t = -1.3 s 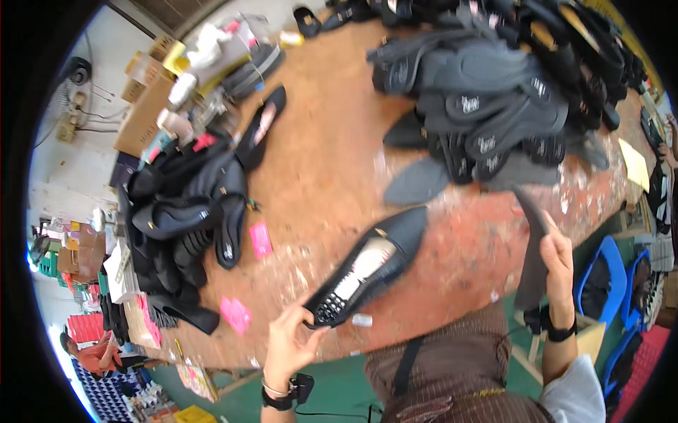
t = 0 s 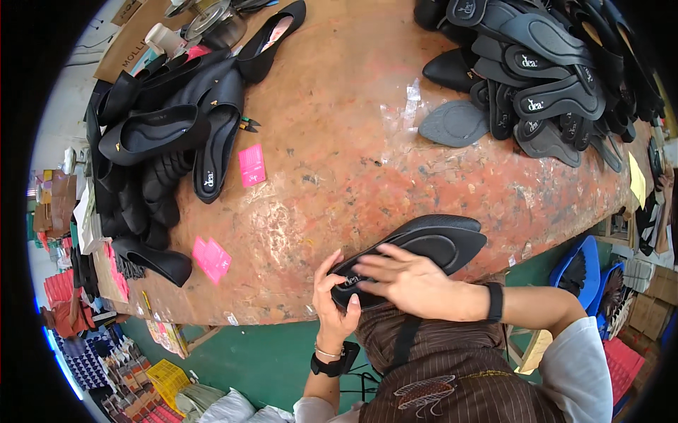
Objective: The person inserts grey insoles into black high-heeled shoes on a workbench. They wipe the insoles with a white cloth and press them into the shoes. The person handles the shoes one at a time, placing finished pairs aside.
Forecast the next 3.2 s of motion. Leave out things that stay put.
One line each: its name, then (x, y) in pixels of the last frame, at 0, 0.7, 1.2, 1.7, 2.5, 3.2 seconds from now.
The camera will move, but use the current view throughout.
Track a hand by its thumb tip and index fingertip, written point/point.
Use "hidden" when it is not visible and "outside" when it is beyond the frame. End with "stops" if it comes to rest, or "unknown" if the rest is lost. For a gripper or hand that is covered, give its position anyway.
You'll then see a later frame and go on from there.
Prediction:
black pointed shoe with gold ornament: (408, 249) (416, 205) (416, 207) (418, 205) (418, 200) hidden
dark grey insole: (418, 259) (431, 244) (421, 239) (423, 242) hidden hidden
left hand: (358, 290)/(342, 275) (440, 306)/(433, 291) (449, 303)/(436, 286) (450, 302)/(440, 285) (426, 307)/(419, 289) (134, 111)/(119, 84)
right hand: (384, 296)/(364, 285) (442, 269)/(439, 257) (429, 235)/(421, 214) (425, 226)/(416, 195) (415, 219)/(409, 214) (566, 63)/(563, 71)

